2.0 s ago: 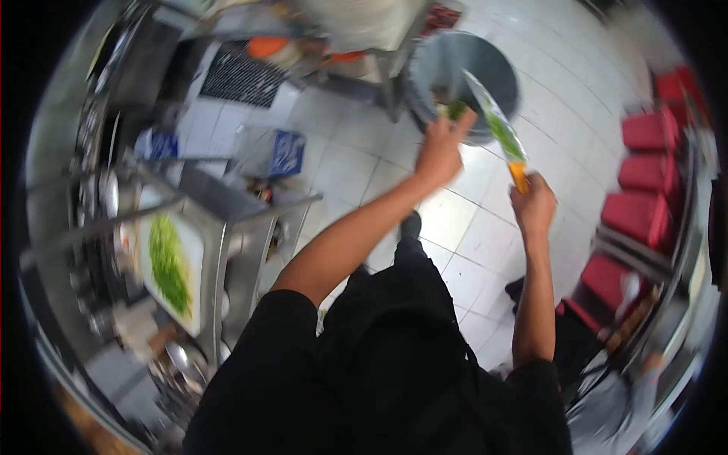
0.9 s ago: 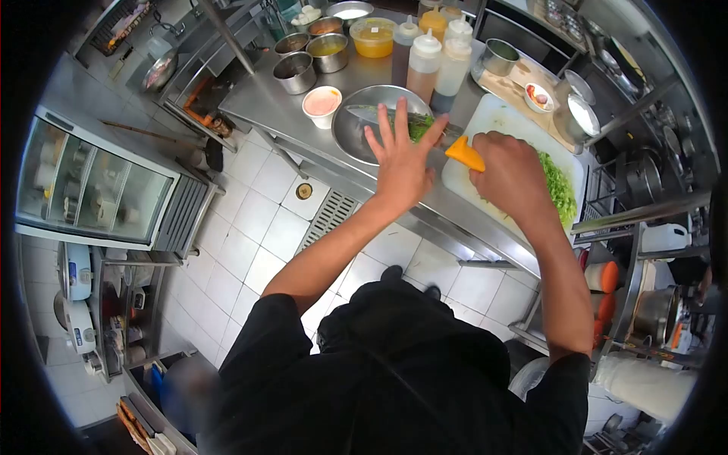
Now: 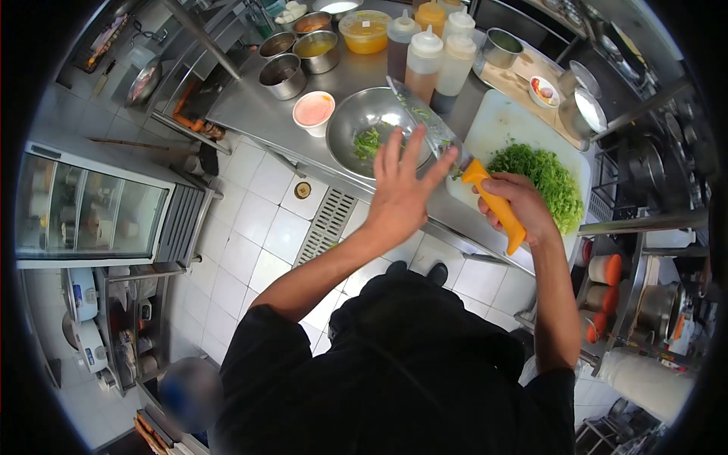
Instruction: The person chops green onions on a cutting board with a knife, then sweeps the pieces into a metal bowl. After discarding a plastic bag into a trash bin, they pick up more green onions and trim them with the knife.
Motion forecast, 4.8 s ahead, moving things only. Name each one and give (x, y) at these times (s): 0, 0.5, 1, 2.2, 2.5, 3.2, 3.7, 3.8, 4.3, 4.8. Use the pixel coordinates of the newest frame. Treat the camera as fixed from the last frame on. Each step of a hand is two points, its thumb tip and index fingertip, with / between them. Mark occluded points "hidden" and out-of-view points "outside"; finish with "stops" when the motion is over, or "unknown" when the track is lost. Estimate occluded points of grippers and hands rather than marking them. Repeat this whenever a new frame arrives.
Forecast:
chef's knife with yellow-orange handle: (453, 152) (471, 196) (466, 172) (441, 148) stops
round metal mixing bowl: (377, 132) (377, 132) (383, 133) (458, 288) (499, 280) (498, 280) (497, 278) (494, 280) (491, 281) (486, 278)
pile of chopped green onions: (539, 182) (539, 182) (539, 182) (539, 182) (530, 188) (522, 184) (531, 206) (533, 207) (514, 186) (524, 210)
left hand: (413, 190)/(448, 149) (375, 155)/(384, 116) (346, 151)/(317, 139) (427, 310)/(425, 296) (477, 306)/(473, 295) (482, 311)/(475, 300) (486, 306)/(478, 295) (483, 309)/(474, 297) (474, 314)/(466, 297) (470, 308)/(464, 298)
right hand: (485, 181)/(477, 189) (507, 227)/(500, 237) (450, 217)/(467, 206) (564, 197)/(585, 185) (554, 224)/(567, 210) (568, 179)/(580, 166) (527, 269)/(544, 247) (521, 282)/(539, 256) (539, 195)/(548, 172) (518, 274)/(527, 255)

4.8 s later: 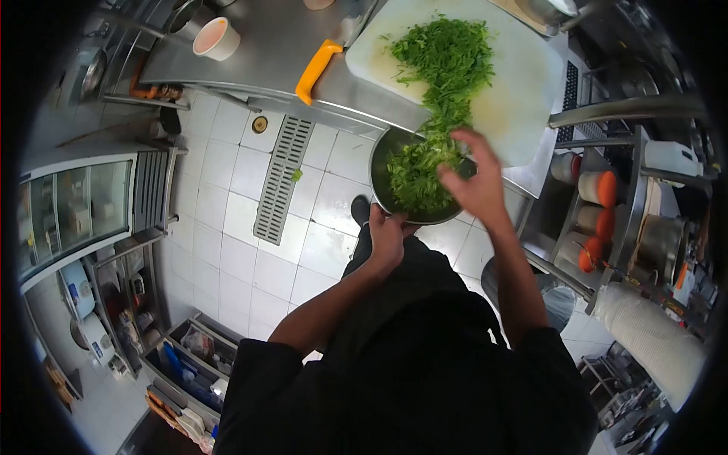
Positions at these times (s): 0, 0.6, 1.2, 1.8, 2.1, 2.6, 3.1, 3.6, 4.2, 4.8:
round metal mixing bowl: (421, 174) (419, 168) (412, 171) (404, 164) (400, 165) (392, 176) (401, 170) (387, 164) (376, 162) (370, 184)
pile of chopped green onions: (445, 74) (438, 78) (406, 175) (399, 159) (391, 162) (390, 179) (398, 173) (381, 166) (369, 164) (368, 185)
left hand: (405, 213)/(397, 201) (399, 210)/(391, 192) (391, 214)/(383, 204) (379, 207)/(373, 187) (375, 205)/(370, 191) (366, 215)/(361, 200) (372, 205)/(367, 193) (362, 198)/(358, 187) (352, 198)/(348, 185) (345, 220)/(343, 205)
right hand: (446, 157)/(457, 132) (450, 56)/(451, 35) (486, 51)/(495, 41) (412, 80)/(403, 60) (413, 121)/(411, 98) (387, 104)/(381, 90) (468, 157)/(484, 147) (396, 135)/(414, 112) (373, 147)/(370, 136) (386, 219)/(388, 196)

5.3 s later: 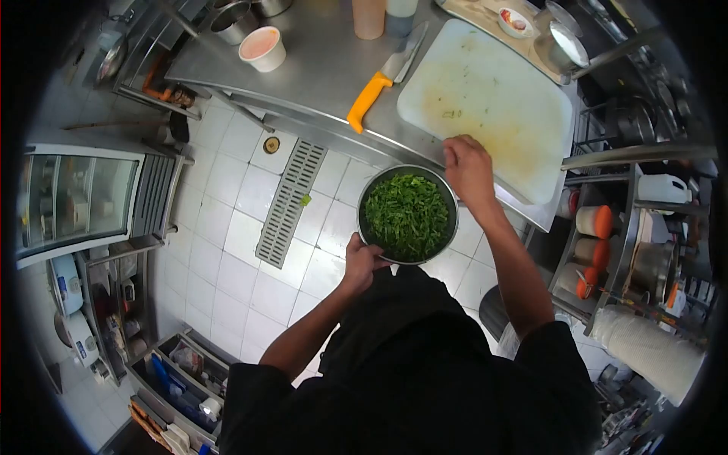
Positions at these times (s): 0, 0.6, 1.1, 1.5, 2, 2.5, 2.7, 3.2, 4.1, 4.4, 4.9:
round metal mixing bowl: (408, 214) (418, 202) (405, 198) (404, 196) (407, 197) (407, 200) (409, 208) (411, 209) (395, 198) (389, 190) (386, 200)
pile of chopped green onions: (406, 215) (417, 203) (403, 199) (402, 197) (405, 199) (406, 202) (407, 211) (409, 212) (393, 201) (387, 191) (382, 202)
left hand: (380, 250)/(376, 236) (389, 236)/(384, 224) (378, 235)/(374, 221) (379, 232)/(375, 218) (382, 232)/(378, 217) (382, 237)/(378, 224) (382, 247)/(378, 229) (388, 249)/(382, 237) (369, 234)/(364, 223) (360, 219)/(358, 206) (352, 225)/(349, 212)
right hand: (451, 156)/(447, 148) (510, 118)/(524, 109) (497, 87)/(502, 74) (435, 177)/(431, 159) (460, 48)/(459, 40) (472, 95)/(470, 83) (457, 84)/(455, 74) (485, 108)/(491, 93) (443, 48)/(446, 35) (411, 174)/(408, 153) (404, 186)/(406, 165)

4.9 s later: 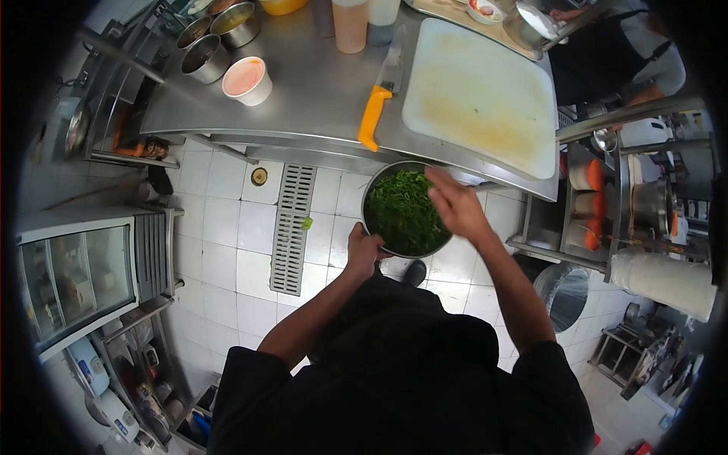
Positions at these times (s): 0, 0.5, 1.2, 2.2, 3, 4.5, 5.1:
chef's knife with yellow-orange handle: (387, 77) (387, 77) (401, 88) (398, 113) (407, 151) (387, 311) (448, 215)
round metal mixing bowl: (409, 209) (365, 233) (310, 219) (309, 220) (314, 225) (291, 246) (295, 220)
pile of chopped green onions: (406, 212) (364, 235) (312, 222) (310, 224) (314, 230) (291, 251) (295, 223)
left hand: (383, 241)/(376, 228) (340, 270)/(334, 258) (290, 273)/(285, 254) (289, 275)/(282, 260) (293, 285)/(284, 275) (235, 285)/(239, 267) (257, 276)/(256, 256)
right hand: (432, 194)/(429, 174) (385, 135)/(399, 125) (382, 128)/(391, 126) (403, 160)/(419, 147) (382, 204)/(405, 186) (372, 386)/(382, 355) (437, 299)/(451, 264)

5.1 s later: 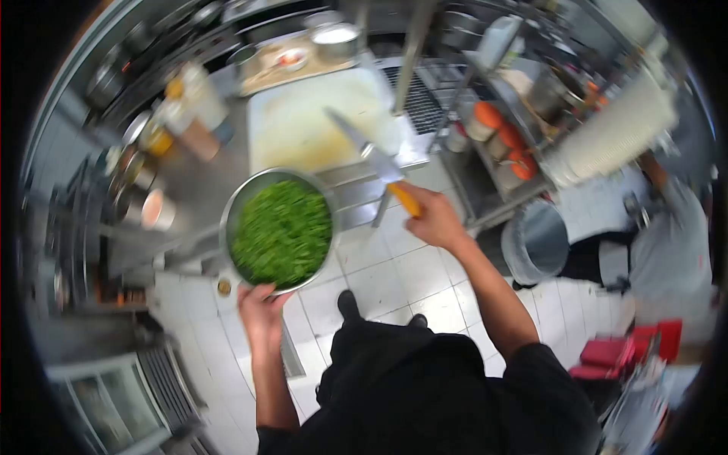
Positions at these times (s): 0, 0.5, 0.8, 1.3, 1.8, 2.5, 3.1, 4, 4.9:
chef's knife with yellow-orange handle: (380, 163) (350, 126) (349, 123) (350, 124) (352, 121) (381, 120) stops
round metal mixing bowl: (280, 230) (219, 197) (220, 194) (223, 192) (232, 185) (253, 170) stops
pile of chopped green onions: (281, 233) (222, 197) (222, 195) (226, 193) (232, 186) (256, 170) stops
clear plastic bag: hidden hidden hidden hidden hidden hidden hidden (614, 159) (636, 174)
bunch of whole green onions: hidden hidden hidden hidden hidden hidden hidden (614, 164) (633, 177)
left hand: (268, 286)/(261, 274) (218, 242)/(209, 233) (216, 236)/(217, 232) (221, 233)/(217, 228) (229, 225)/(225, 222) (236, 230)/(256, 231) (397, 257)/(396, 262) (500, 251)/(492, 262) (575, 257)/(566, 255)
right hand: (414, 218)/(401, 182) (375, 162)/(360, 137) (379, 163)/(362, 138) (373, 156)/(364, 135) (376, 150)/(369, 130) (401, 151)/(402, 130) (563, 228)/(562, 225) (612, 170)/(610, 170) (651, 155)/(653, 157)

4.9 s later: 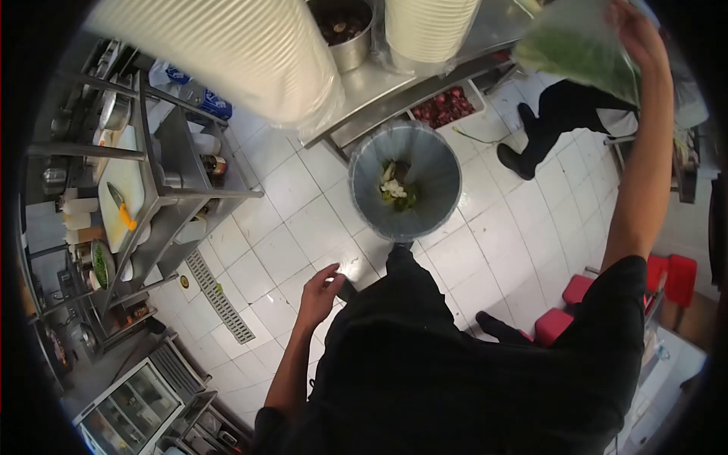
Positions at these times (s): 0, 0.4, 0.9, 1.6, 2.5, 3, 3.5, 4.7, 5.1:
clear plastic bag: (577, 48) (415, 298) (137, 324) (181, 304) (107, 239) (101, 195) (112, 184) (88, 145) (78, 160)
bunch of whole green onions: (572, 57) (414, 325) (141, 332) (181, 313) (105, 247) (102, 201) (112, 189) (111, 194) (107, 197)
left hand: (343, 277)/(337, 266) (343, 367)/(345, 339) (163, 325)/(154, 325) (156, 277)/(157, 274) (88, 243)/(97, 232) (81, 183)/(86, 179) (97, 179)/(101, 172) (63, 118)/(69, 114) (45, 163)/(48, 152)
right hand: outside/(620, 0) (476, 268)/(465, 252) (147, 325)/(144, 319) (194, 298)/(197, 296) (108, 236)/(116, 227) (87, 183)/(90, 187) (103, 171)/(105, 172) (104, 172)/(119, 163) (105, 187)/(114, 168)

